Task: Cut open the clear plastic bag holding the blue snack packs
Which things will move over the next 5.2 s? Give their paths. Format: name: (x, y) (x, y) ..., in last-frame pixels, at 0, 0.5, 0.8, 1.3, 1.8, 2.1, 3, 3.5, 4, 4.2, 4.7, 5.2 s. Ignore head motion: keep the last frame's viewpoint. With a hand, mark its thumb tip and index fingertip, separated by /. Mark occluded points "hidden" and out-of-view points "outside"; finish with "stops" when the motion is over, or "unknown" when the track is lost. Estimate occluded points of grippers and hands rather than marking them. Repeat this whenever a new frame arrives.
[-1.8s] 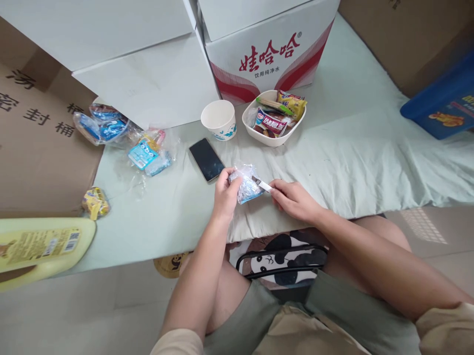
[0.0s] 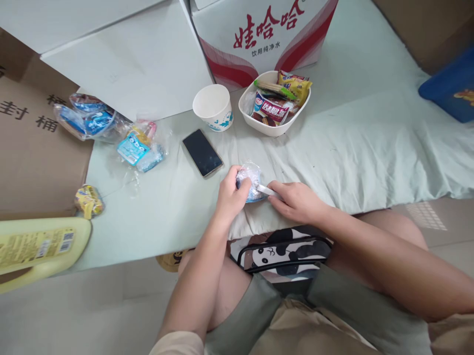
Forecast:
clear plastic bag of blue snack packs: (252, 183) (252, 183) (245, 180) (239, 178) (245, 180) (264, 182) (265, 191) (267, 193) (268, 194) (268, 194) (267, 197) (267, 203)
white utility knife: (266, 190) (267, 191) (267, 189) (269, 179) (277, 175) (279, 175) (287, 176) (291, 174) (288, 171) (287, 170) (279, 178) (274, 184)
left hand: (247, 179)/(247, 174) (247, 179)/(247, 174) (240, 175)/(239, 172) (232, 172)/(231, 169) (238, 171)/(238, 171) (250, 174)/(256, 171) (256, 177)/(253, 175) (256, 177)/(251, 174) (253, 177)/(250, 176) (254, 178)/(251, 176) (258, 182)/(257, 180) (259, 186)/(261, 184)
right hand: (270, 196)/(271, 197) (270, 197)/(270, 196) (270, 196)/(265, 191) (275, 185)/(268, 179) (273, 185)/(272, 184) (270, 188)/(275, 183) (289, 185)/(281, 192) (285, 180)/(284, 190) (279, 178)/(284, 192) (278, 180)/(283, 191) (272, 188)/(276, 192) (270, 193)/(277, 196)

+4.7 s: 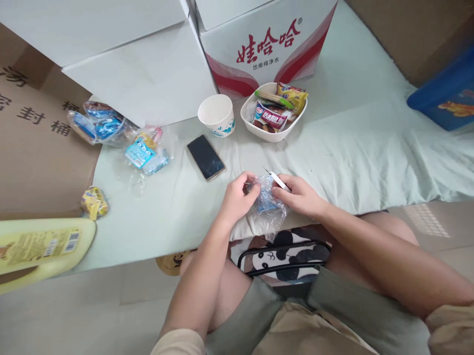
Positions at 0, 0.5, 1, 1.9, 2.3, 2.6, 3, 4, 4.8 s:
white utility knife: (278, 180) (274, 187) (277, 182) (278, 169) (280, 168) (282, 167) (294, 180) (279, 186) (274, 192)
left hand: (258, 184)/(258, 182) (259, 188)/(262, 187) (254, 181)/(255, 182) (237, 171)/(235, 170) (265, 204)/(257, 185) (271, 216)/(269, 191) (245, 183)/(251, 175) (234, 176)/(234, 175) (247, 180)/(251, 179)
right hand: (272, 190)/(276, 194) (270, 194)/(276, 198) (272, 191)/(278, 195) (277, 173)/(278, 188) (278, 172)/(278, 183) (282, 177)/(280, 182) (294, 201)/(287, 195) (280, 193)/(283, 198) (278, 200)/(281, 202)

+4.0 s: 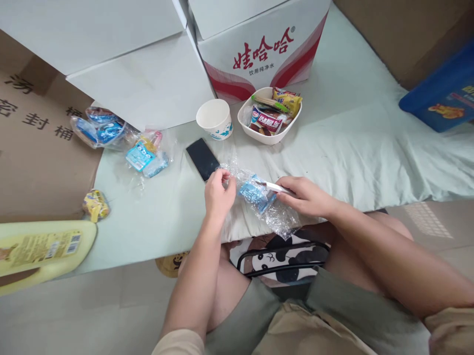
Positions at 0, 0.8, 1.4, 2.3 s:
white utility knife: (275, 187) (270, 194) (282, 171) (285, 172)
left hand: (232, 178)/(232, 177) (244, 182)/(248, 181) (271, 236)/(279, 210) (265, 211)/(258, 178)
right hand: (275, 195)/(279, 199) (274, 202)/(277, 203) (278, 184)/(284, 185) (274, 191)/(277, 189)

